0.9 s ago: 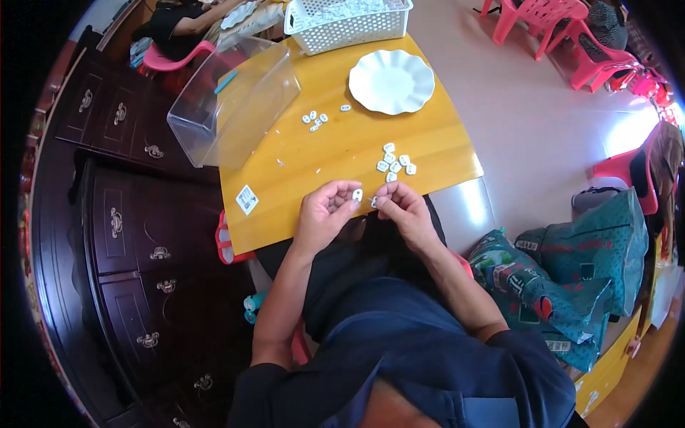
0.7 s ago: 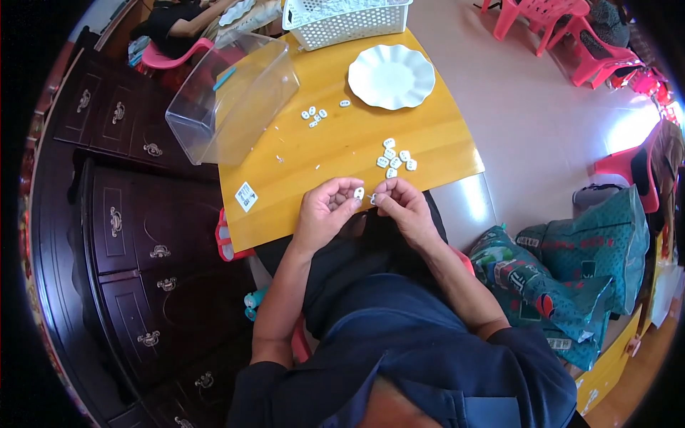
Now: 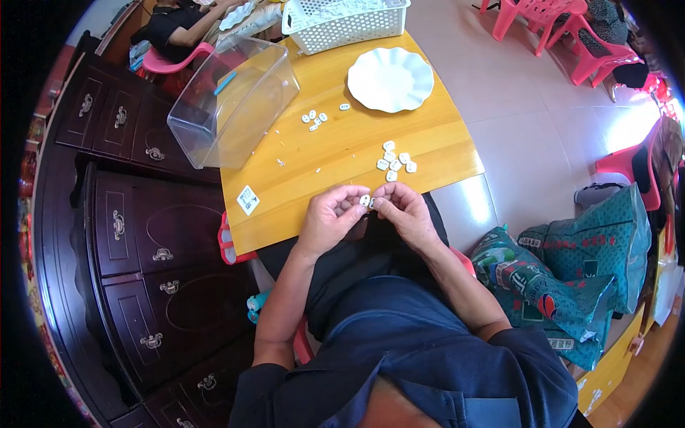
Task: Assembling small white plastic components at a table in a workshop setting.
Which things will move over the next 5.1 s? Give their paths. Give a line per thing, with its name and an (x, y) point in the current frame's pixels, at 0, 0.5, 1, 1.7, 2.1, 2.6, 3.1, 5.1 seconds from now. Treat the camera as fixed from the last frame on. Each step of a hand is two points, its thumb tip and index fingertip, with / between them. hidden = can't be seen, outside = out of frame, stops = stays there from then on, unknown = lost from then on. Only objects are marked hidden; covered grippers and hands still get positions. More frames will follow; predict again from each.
white rounded plastic housing: (365, 200) (368, 205) (372, 203) (375, 204) (407, 168) (417, 165) hidden hidden
left hand: (364, 208)/(367, 193) (371, 213)/(375, 196) (375, 211)/(371, 194) (377, 210)/(371, 193) (283, 168)/(279, 162) (289, 161)/(285, 161) (286, 166)/(282, 165) (295, 172)/(294, 173)
right hand: (377, 200)/(375, 197) (376, 203)/(372, 202) (381, 198)/(374, 201) (384, 198)/(380, 205) (411, 170)/(415, 176) (424, 149)/(430, 153) (385, 134)/(391, 131) (313, 149)/(318, 154)

